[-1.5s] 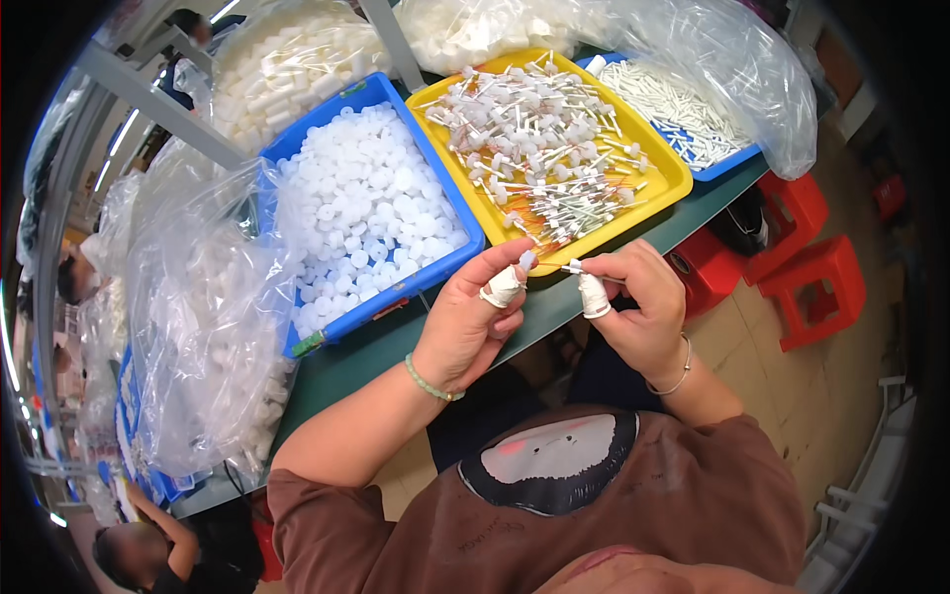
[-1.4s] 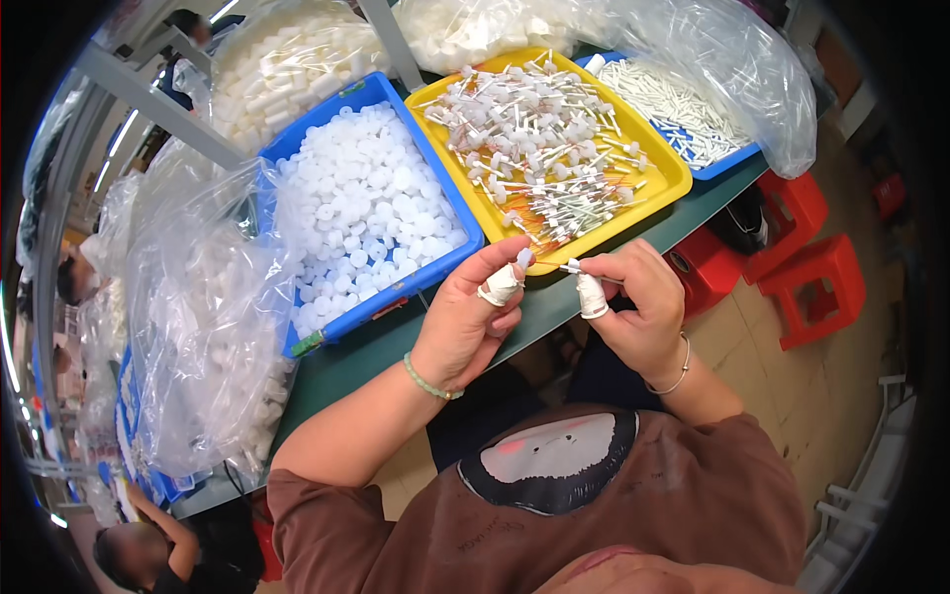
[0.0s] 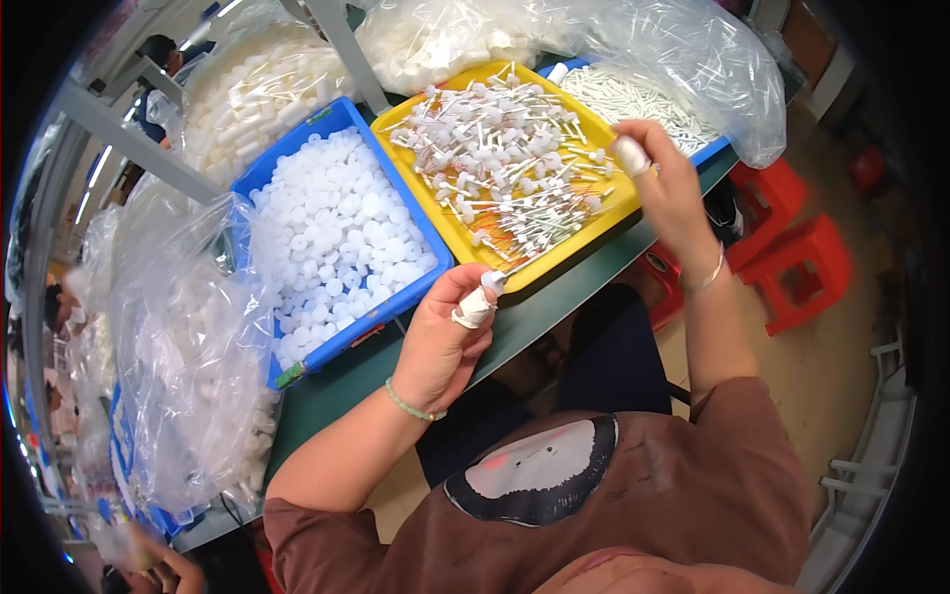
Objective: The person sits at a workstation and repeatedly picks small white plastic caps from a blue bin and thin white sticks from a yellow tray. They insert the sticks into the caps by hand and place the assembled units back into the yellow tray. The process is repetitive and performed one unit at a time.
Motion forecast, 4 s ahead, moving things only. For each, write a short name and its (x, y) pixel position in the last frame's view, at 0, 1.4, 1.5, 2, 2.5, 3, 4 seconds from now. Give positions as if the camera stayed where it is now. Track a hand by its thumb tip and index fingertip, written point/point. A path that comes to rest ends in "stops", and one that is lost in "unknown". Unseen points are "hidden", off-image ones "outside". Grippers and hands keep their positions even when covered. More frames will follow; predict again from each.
translucent white plastic cap: hidden hidden hidden hidden (504, 347) (496, 294) (499, 274)
left hand: (485, 292)/(489, 275) (492, 283)/(501, 257) (496, 286)/(503, 254) (486, 284)/(493, 250) (493, 334)/(519, 284) (494, 296)/(520, 263) (481, 281)/(502, 251)
right hand: (626, 153)/(619, 133) (563, 295)/(547, 275) (560, 290)/(540, 272) (524, 273)/(523, 258) (547, 204)/(534, 190) (540, 211)/(532, 203) (528, 194)/(522, 180)

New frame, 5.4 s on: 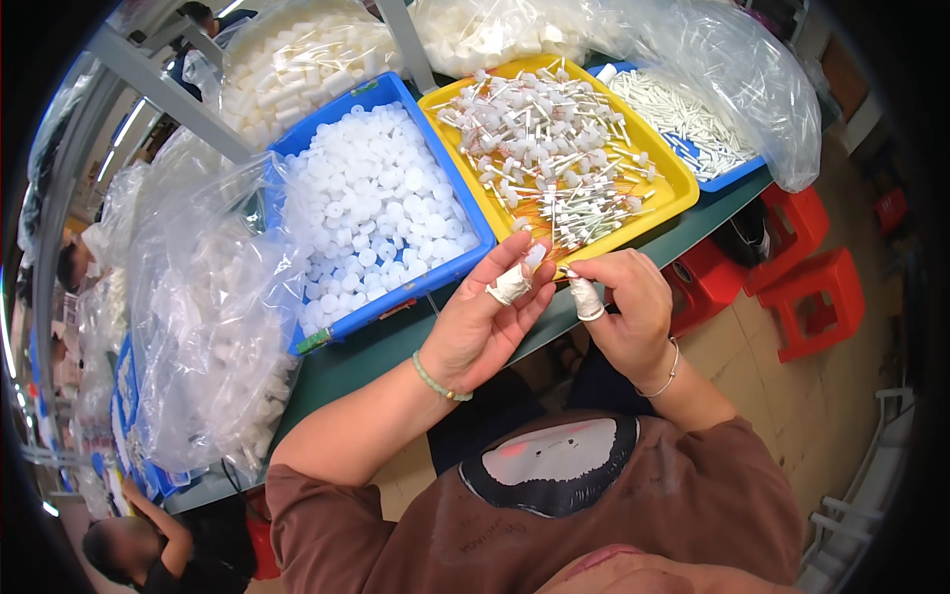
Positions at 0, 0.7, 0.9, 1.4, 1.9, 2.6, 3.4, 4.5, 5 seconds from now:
translucent white plastic cap: (534, 257) (545, 267) (544, 276) (525, 268) (529, 264) (525, 262) (524, 259) (540, 268) (534, 257)
thin white stick with wires: (572, 273) (562, 271) (557, 279) (558, 269) (563, 266) (558, 265) (558, 263) (560, 270) (547, 259)
left hand: (517, 269)/(527, 237) (535, 286)/(546, 250) (537, 294)/(546, 262) (524, 274)/(528, 256) (522, 272)/(532, 257) (515, 269)/(526, 250) (510, 270)/(524, 250) (531, 278)/(540, 260) (525, 268)/(537, 243)
right hand: (581, 287)/(586, 265) (563, 283)/(572, 267) (565, 297)/(570, 283) (633, 211)/(637, 180) (688, 143)/(688, 136) (688, 155)/(681, 143) (668, 193)/(666, 184) (594, 273)/(590, 259) (569, 273)/(561, 252)

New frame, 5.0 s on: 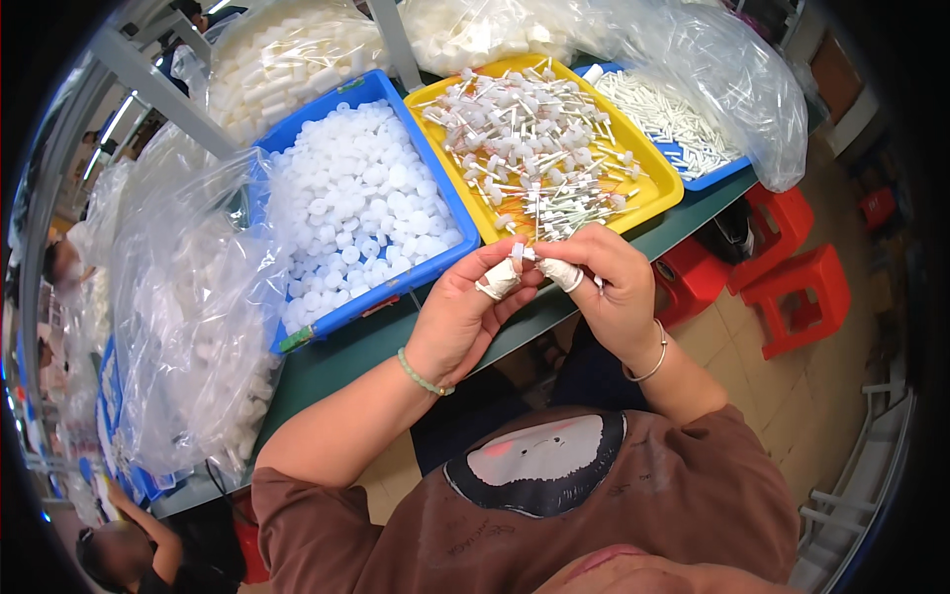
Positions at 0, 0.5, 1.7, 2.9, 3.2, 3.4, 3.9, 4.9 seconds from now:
handful of translucent white caps: hidden hidden hidden (347, 214) (499, 334) (500, 307) hidden hidden
left hand: (509, 265)/(521, 240) (415, 229)/(412, 187) (423, 230)/(413, 229) (334, 179)/(363, 147) (522, 291)/(545, 268) (506, 264)/(529, 241) (515, 277)/(533, 265) (522, 286)/(537, 270)
right hand: (553, 270)/(545, 249) (595, 109)/(585, 80) (620, 258)/(616, 240) (616, 266)/(604, 249) (599, 268)/(593, 254) (575, 279)/(574, 262) (567, 296)/(569, 274) (568, 313)/(569, 292)

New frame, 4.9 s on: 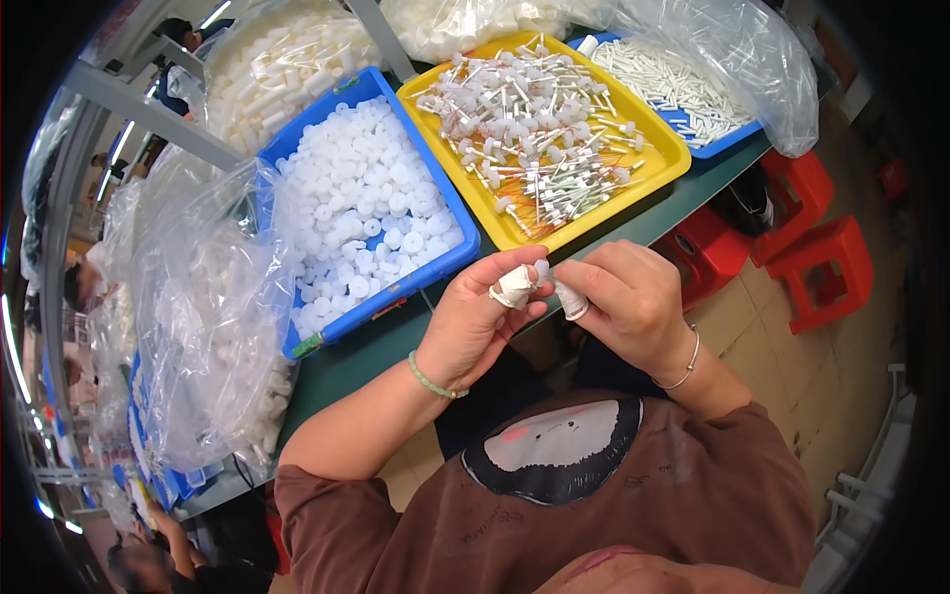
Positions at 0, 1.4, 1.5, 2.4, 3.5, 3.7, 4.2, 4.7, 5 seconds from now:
translucent white plastic cap: (542, 272) (542, 269) (541, 268) (530, 266) (520, 255) (524, 258) (530, 256) hidden hidden
thin white stick with wires: hidden (570, 279) (570, 281) (540, 269) (548, 255) (549, 259) (545, 260) hidden hidden
left hand: (522, 270)/(539, 252) (532, 279)/(539, 252) (531, 279)/(538, 252) (526, 271)/(530, 262) (511, 259)/(523, 237) (519, 265)/(528, 240) (524, 267)/(531, 234) (508, 257)/(538, 235) (518, 265)/(547, 250)
right hand: (572, 295)/(570, 273) (560, 289)/(562, 266) (558, 292)/(561, 268) (537, 282)/(542, 261) (594, 266)/(578, 243) (589, 271)/(573, 250) (571, 271)/(572, 255) (557, 77)/(548, 59) (582, 173)/(553, 165)

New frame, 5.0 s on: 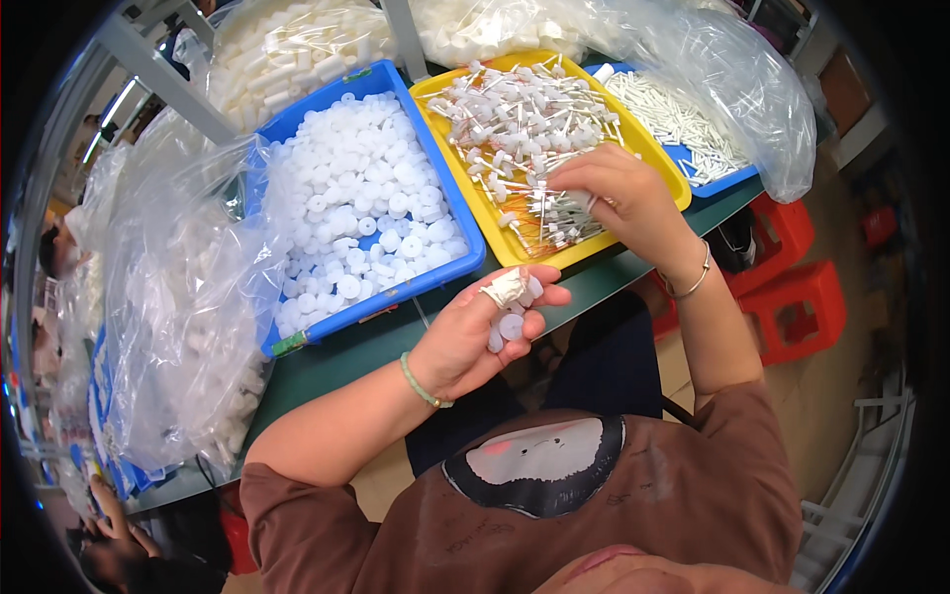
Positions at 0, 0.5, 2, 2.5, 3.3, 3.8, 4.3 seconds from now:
handful of translucent white caps: (506, 327) (497, 319) (500, 312) (499, 312) (498, 320) (491, 341) (489, 338)
translucent white plastic cap: (533, 287) (531, 277) (526, 263) (528, 259) (533, 268) (529, 271) (522, 270)
thin white stick with wires: hidden hidden (599, 282) (571, 318) (571, 280) (565, 278) (533, 279)
left hand: (520, 281)/(546, 269) (504, 271)/(536, 259) (504, 256)/(530, 256) (510, 260)/(529, 243) (522, 273)/(537, 249) (519, 279)/(529, 256) (515, 278)/(525, 263)
right hand: (589, 198)/(564, 186) (560, 209)/(544, 208) (573, 288)/(586, 264) (555, 300)/(565, 289) (560, 289)/(560, 269) (553, 283)/(551, 274) (530, 298)/(544, 275)

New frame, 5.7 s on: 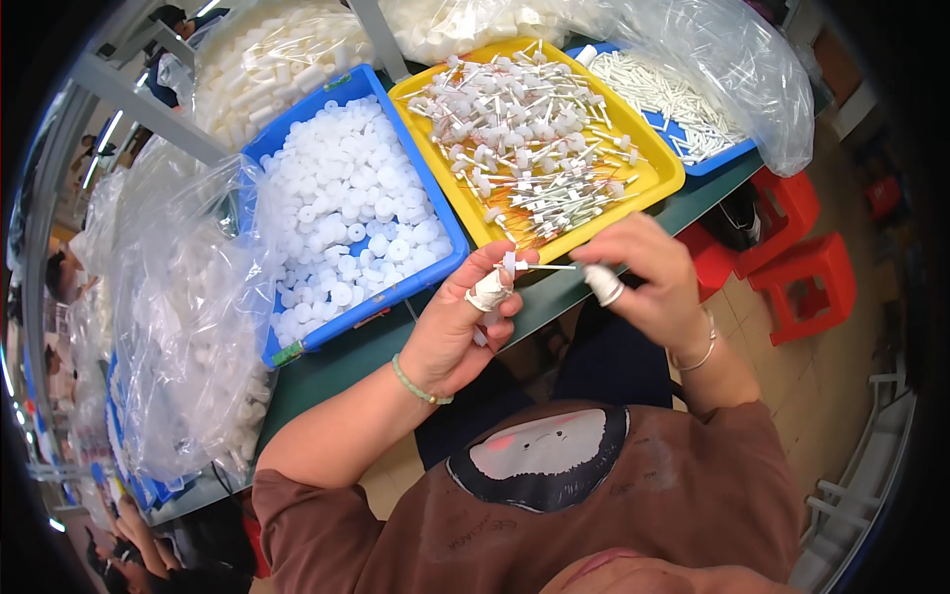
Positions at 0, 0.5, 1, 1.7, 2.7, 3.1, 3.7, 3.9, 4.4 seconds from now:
handful of translucent white caps: (481, 336) (483, 337) (483, 335) (500, 322) (490, 308) (490, 307) (483, 312) (488, 307) (489, 304)
thin white stick with wires: (543, 266) (537, 270) (527, 255) hidden hidden hidden hidden hidden hidden
left hand: (500, 273)/(506, 246) (511, 283)/(514, 253) (512, 282)/(513, 237) (514, 279)/(536, 257) (494, 269)/(515, 247) (490, 265)/(514, 242) (488, 260)/(514, 237) (490, 255)/(516, 238) (496, 258)/(517, 239)
right hand: (597, 272)/(587, 254) (577, 282)/(568, 260) (553, 261)/(557, 244) (589, 203)/(567, 189) (557, 184)/(555, 173) (561, 165)/(553, 155) (582, 303)/(578, 296) stops

